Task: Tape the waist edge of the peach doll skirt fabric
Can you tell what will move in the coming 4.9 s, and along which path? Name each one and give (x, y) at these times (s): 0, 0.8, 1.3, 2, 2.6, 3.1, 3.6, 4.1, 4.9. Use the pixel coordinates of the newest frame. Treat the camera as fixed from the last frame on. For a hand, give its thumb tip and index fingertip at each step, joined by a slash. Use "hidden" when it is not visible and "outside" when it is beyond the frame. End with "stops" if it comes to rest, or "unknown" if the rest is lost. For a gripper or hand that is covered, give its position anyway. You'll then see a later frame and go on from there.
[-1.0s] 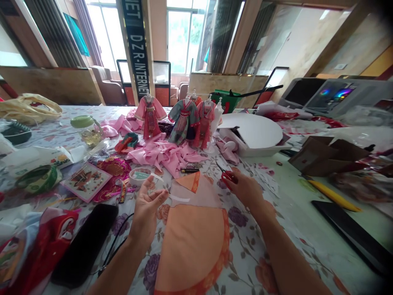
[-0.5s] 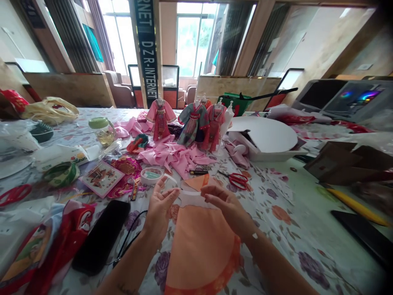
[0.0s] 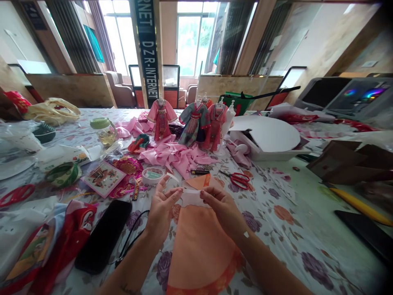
peach doll skirt fabric: (203, 232) (205, 236) (206, 238) (185, 246) (188, 242) (188, 242) (188, 242) (190, 240) (191, 240)
white tape strip: (192, 192) (250, 180) (240, 181) hidden hidden hidden hidden hidden hidden
left hand: (181, 190)/(168, 175) (188, 205)/(179, 178) (185, 213)/(179, 183) (174, 214)/(158, 186) (166, 221)/(155, 198) (165, 222)/(156, 198) (201, 207)/(193, 176) (209, 210)/(198, 179) (210, 211)/(201, 180)
right hand: (202, 192)/(201, 195) (234, 208)/(246, 186) (232, 216)/(238, 188) (200, 240)/(209, 202) (236, 211)/(241, 191) (225, 222)/(222, 197) (218, 208)/(214, 184) (220, 212)/(216, 187) (221, 211)/(219, 189)

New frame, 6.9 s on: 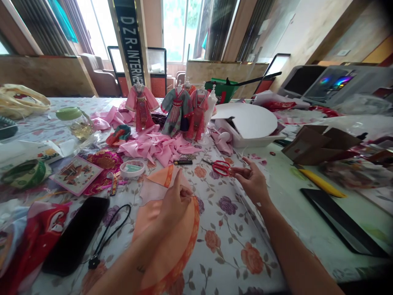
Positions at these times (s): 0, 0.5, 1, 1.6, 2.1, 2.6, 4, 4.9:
left hand: (191, 199)/(182, 170) (188, 199)/(180, 171) (186, 196)/(177, 169) (188, 193)/(170, 165) (183, 194)/(171, 168) (183, 194)/(170, 166) (186, 191)/(169, 166) (191, 196)/(173, 170)
right hand: (232, 172)/(240, 157) (243, 174)/(239, 156) (227, 174)/(226, 167) (196, 190)/(195, 195) (201, 188)/(198, 192) (200, 187)/(197, 191) (194, 199)/(197, 199) (196, 192)/(192, 187)

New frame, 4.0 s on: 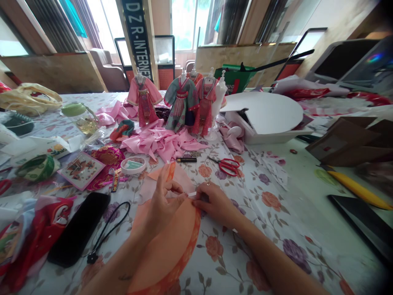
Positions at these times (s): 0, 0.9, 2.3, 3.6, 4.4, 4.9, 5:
white tape strip: (192, 194) (197, 202) (198, 201) (198, 201) (196, 199) stops
left hand: (185, 193)/(168, 164) (191, 199)/(173, 169) (194, 200)/(173, 171) (192, 199)/(174, 171) stops
right hand: (196, 200)/(199, 201) (197, 194)/(194, 187) (199, 203)/(194, 186) (197, 202)/(194, 186) (196, 197)/(192, 184) stops

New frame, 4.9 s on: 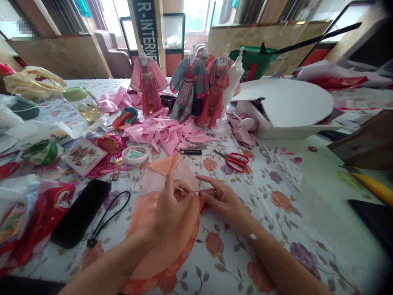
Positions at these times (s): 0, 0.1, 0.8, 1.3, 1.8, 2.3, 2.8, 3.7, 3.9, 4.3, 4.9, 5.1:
left hand: (191, 192)/(175, 163) (191, 192)/(175, 163) (184, 189)/(171, 164) (182, 187)/(171, 165) (180, 184)/(168, 163) (177, 187)/(168, 157) (179, 196)/(174, 161) (183, 196)/(176, 160) (185, 195)/(176, 160) stops

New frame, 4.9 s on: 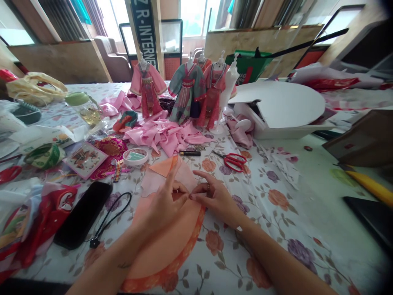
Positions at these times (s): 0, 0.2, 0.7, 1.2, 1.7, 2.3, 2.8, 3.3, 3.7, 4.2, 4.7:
white tape strip: hidden hidden hidden hidden hidden (175, 167) (174, 189) (166, 192) (163, 194) (173, 192) (176, 194)
left hand: (187, 194)/(178, 162) (187, 194)/(178, 161) (186, 194)/(179, 162) (185, 194)/(175, 161) (187, 199)/(177, 164) (166, 169)/(173, 163) (152, 164)/(172, 181) (156, 175)/(172, 194) (155, 178)/(172, 201) (167, 187)/(171, 191) (165, 196)/(166, 196)
right hand: (191, 195)/(192, 171) (192, 195)/(191, 172) (197, 195)/(195, 174) (198, 195)/(195, 180) (193, 201)/(190, 184) (194, 195)/(190, 196) (196, 187)/(197, 193) (175, 191)/(173, 194) (174, 194)/(175, 201) (180, 187)/(185, 191) (187, 194)/(186, 192)

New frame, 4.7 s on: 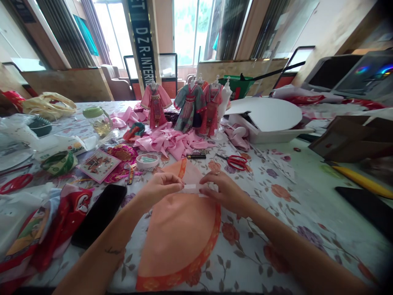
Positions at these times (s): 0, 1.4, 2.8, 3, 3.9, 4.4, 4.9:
white tape strip: (192, 187) (195, 196) (195, 195) (194, 195) (190, 195) stops
left hand: (185, 186)/(184, 188) (191, 194)/(187, 198) (191, 193)/(188, 197) (190, 193)/(188, 197) (188, 188)/(187, 198) (181, 183)/(181, 196) (180, 192)/(188, 184)
right hand: (202, 188)/(200, 186) (201, 194)/(199, 199) (199, 195)/(199, 199) (198, 195)/(197, 199) (197, 194)/(198, 199) (198, 195)/(200, 201) (200, 196)/(200, 200)

